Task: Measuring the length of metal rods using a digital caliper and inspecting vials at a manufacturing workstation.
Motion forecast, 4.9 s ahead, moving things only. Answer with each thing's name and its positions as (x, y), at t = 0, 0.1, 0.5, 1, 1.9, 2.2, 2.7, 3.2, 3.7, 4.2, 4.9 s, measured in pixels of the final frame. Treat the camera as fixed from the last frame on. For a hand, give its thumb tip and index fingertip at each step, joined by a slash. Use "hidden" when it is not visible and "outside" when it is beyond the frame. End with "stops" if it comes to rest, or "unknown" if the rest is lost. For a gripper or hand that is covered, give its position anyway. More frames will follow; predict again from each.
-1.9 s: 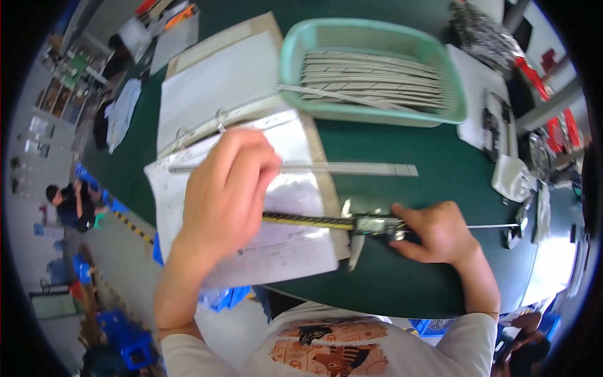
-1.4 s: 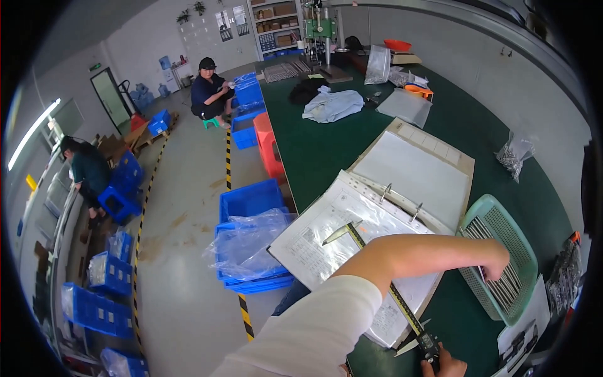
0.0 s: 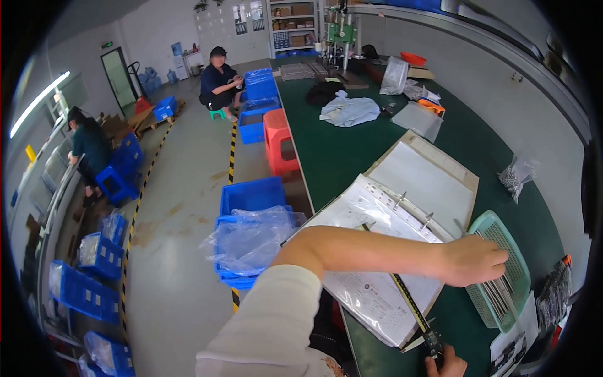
digital caliper with black and yellow scale: (408, 298) (410, 299) (413, 295) (415, 300) (409, 298) (409, 295) (407, 297) (407, 296) (408, 296) (398, 303) (398, 305)
thin steel rod: (492, 281) (474, 289) (410, 304) (388, 311) (380, 304) (379, 300) (375, 297) (376, 296) (377, 296) (370, 299) (367, 299)
left hand: (484, 276)/(483, 269) (459, 283)/(456, 277) (404, 305)/(399, 301) (385, 318)/(383, 314) (368, 305)/(373, 303) (368, 300)/(375, 297) (365, 299)/(372, 296) (368, 298)/(377, 296) (368, 297)/(376, 296) (361, 289)/(371, 288) (358, 284)/(368, 285)
right hand: (430, 357)/(441, 345) (432, 357)/(443, 344) (434, 357)/(442, 351) (437, 357)/(446, 357) (437, 367)/(448, 355) (438, 364)/(448, 354) (438, 362)/(449, 356) (437, 363)/(448, 354) (437, 365)/(448, 356) (428, 366)/(442, 358) (423, 363)/(438, 361)

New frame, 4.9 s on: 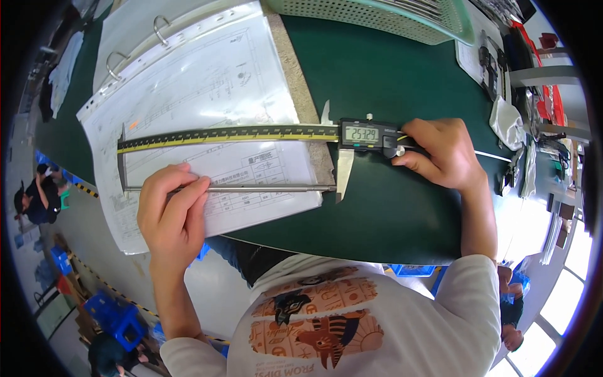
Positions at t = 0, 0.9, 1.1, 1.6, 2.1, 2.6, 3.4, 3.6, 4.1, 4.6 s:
digital caliper with black and yellow scale: (278, 133) (275, 138) (277, 142) (261, 144) (264, 146) (217, 134) (283, 106) (279, 99) (274, 97) (282, 96)
thin steel rod: (229, 188) (226, 192) (229, 194) (236, 83) (342, 15) hidden hidden hidden hidden hidden
thin steel rod: hidden hidden hidden hidden hidden hidden (207, 93) (214, 169) (243, 173) (255, 175)
left hand: (201, 192)/(203, 184) (200, 202)/(198, 178) (204, 203)/(203, 184) (174, 114)/(171, 96) (355, 3)/(346, 1) outside (212, 101)/(200, 101) (216, 174)/(208, 175) (254, 185)/(247, 179) (264, 185)/(256, 182)
right hand: (395, 162)/(411, 140) (390, 172)/(393, 112) (390, 171)/(392, 118) (386, 170)/(385, 126) (371, 173)/(373, 132) (375, 162)/(376, 122) (397, 137)/(391, 106) (399, 130)/(401, 112) (398, 128)/(404, 115) (401, 128)/(405, 117)

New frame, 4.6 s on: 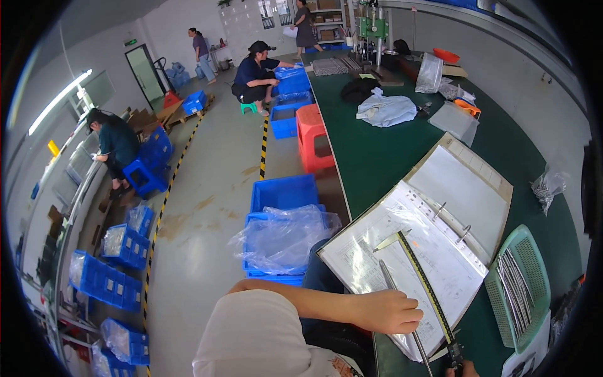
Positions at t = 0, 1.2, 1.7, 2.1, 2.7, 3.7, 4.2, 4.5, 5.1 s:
digital caliper with black and yellow scale: (434, 302) (428, 300) (420, 303) (421, 308) (422, 310) (426, 311) (425, 311) (420, 310) (418, 313)
thin steel rod: (408, 318) (406, 305) (401, 304) (398, 302) stops
left hand: (402, 325)/(405, 320) (399, 309)/(407, 305) (397, 302)/(406, 300) (389, 294)/(406, 297) (387, 293)/(404, 296) unknown
right hand: (452, 368)/(457, 367) (447, 374)/(458, 368) (441, 376)/(456, 369) (440, 374)/(454, 369) (439, 371)/(454, 370) (432, 372)/(460, 355) (434, 371)/(458, 356) (433, 374)/(459, 357) (435, 376)/(459, 360)

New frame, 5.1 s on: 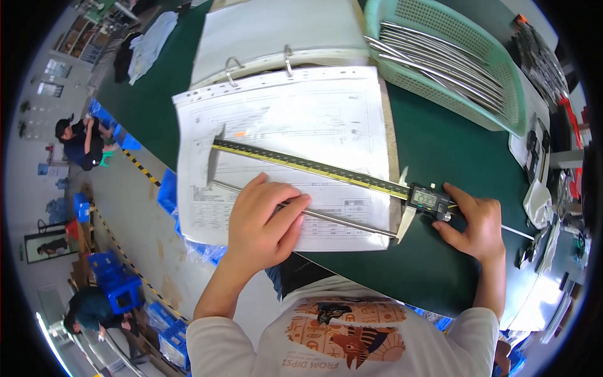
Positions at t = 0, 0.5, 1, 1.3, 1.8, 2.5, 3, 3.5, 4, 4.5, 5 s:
digital caliper with black and yellow scale: (349, 176) (346, 181) (345, 177) (373, 157) (322, 150) (345, 165) (353, 156) (352, 153) (351, 152) (352, 154) (346, 167)
thin steel rod: (303, 210) (294, 215) (413, 72) hidden hidden hidden hidden hidden hidden hidden hidden
thin steel rod: hidden hidden hidden hidden hidden (454, 32) (316, 212) (312, 205) (311, 203) (312, 207) (302, 208)
left hand: (296, 216)/(306, 202) (274, 212)/(279, 206) (388, 74)/(398, 66) (466, 95)/(466, 88) (438, 48)/(435, 43) (455, 40)/(458, 39) (317, 217)/(320, 206) (310, 212)/(314, 198) (310, 211)/(315, 198) (309, 215)/(314, 203) (283, 209)/(295, 197)
right hand: (438, 221)/(450, 186) (428, 221)/(441, 188) (424, 219)/(436, 186) (439, 207)/(448, 174) (438, 205)/(444, 175) (432, 213)/(441, 179) (447, 213)/(453, 177) (448, 211)/(453, 176) (448, 211)/(453, 175) (449, 213)/(454, 177) (442, 218)/(454, 198)

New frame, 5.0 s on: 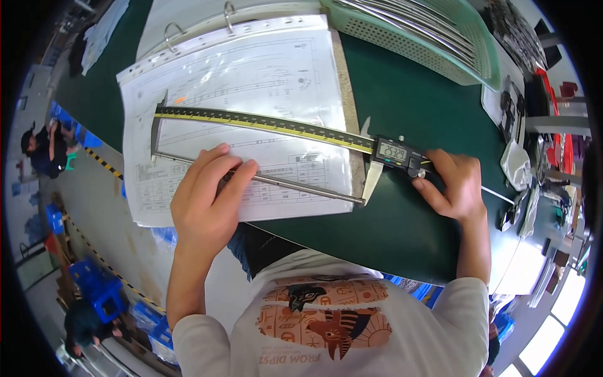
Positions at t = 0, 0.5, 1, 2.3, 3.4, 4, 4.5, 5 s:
digital caliper with black and yellow scale: (306, 131) (309, 138) (310, 140) (310, 141) (300, 145) (300, 148) (323, 133) (312, 116)
thin steel rod: (258, 177) (258, 180) (257, 182) (253, 182) (403, 40) hidden hidden hidden
thin steel rod: hidden hidden hidden hidden hidden outside (327, 146) (269, 168)
left hand: (238, 181)/(250, 166) (231, 181)/(249, 163) (229, 185)/(237, 156) (227, 185)/(231, 160) (403, 34)/(404, 29) outside (286, 149)/(298, 132) (254, 176)/(253, 166)
right hand: (416, 181)/(428, 160) (415, 185)/(431, 169) (409, 184)/(431, 174) (408, 191)/(420, 151) (389, 197)/(400, 155) (385, 197)/(397, 164) (411, 184)/(421, 150) (419, 176)/(428, 146)

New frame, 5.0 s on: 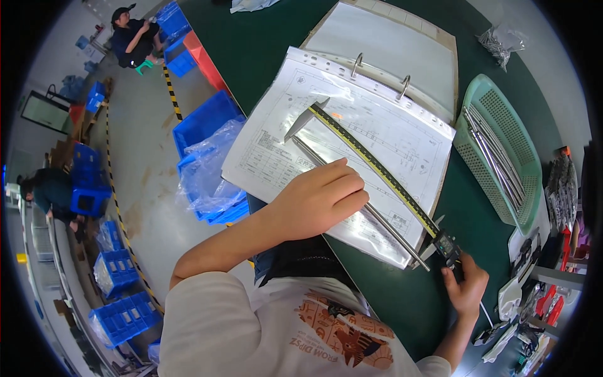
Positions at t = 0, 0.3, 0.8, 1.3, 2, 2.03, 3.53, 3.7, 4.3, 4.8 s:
digital caliper with black and yellow scale: (394, 186) (395, 185) (387, 190) (388, 197) (391, 198) (391, 198) (406, 164) (401, 161) (406, 185) (394, 208)
thin steel rod: (367, 205) (367, 203) (356, 201) (351, 203) (347, 203) (347, 203) (374, 194) (366, 182) hidden hidden
left hand: (349, 203)/(358, 196) (350, 202)/(362, 195) (338, 190)/(349, 189) (331, 187)/(344, 186) (328, 184)/(342, 184) (327, 183)/(342, 184) (370, 195)/(366, 193) (360, 188)/(358, 184) (499, 159)/(502, 153) (498, 158)/(491, 156)
right hand: (443, 270)/(458, 252) (444, 270)/(459, 252) (442, 272)/(458, 249) (440, 275)/(456, 259) (433, 268)/(455, 269) (434, 268)/(455, 269) (453, 257)/(465, 235) (452, 252)/(464, 229) (445, 264)/(457, 245) (429, 272)/(448, 253)

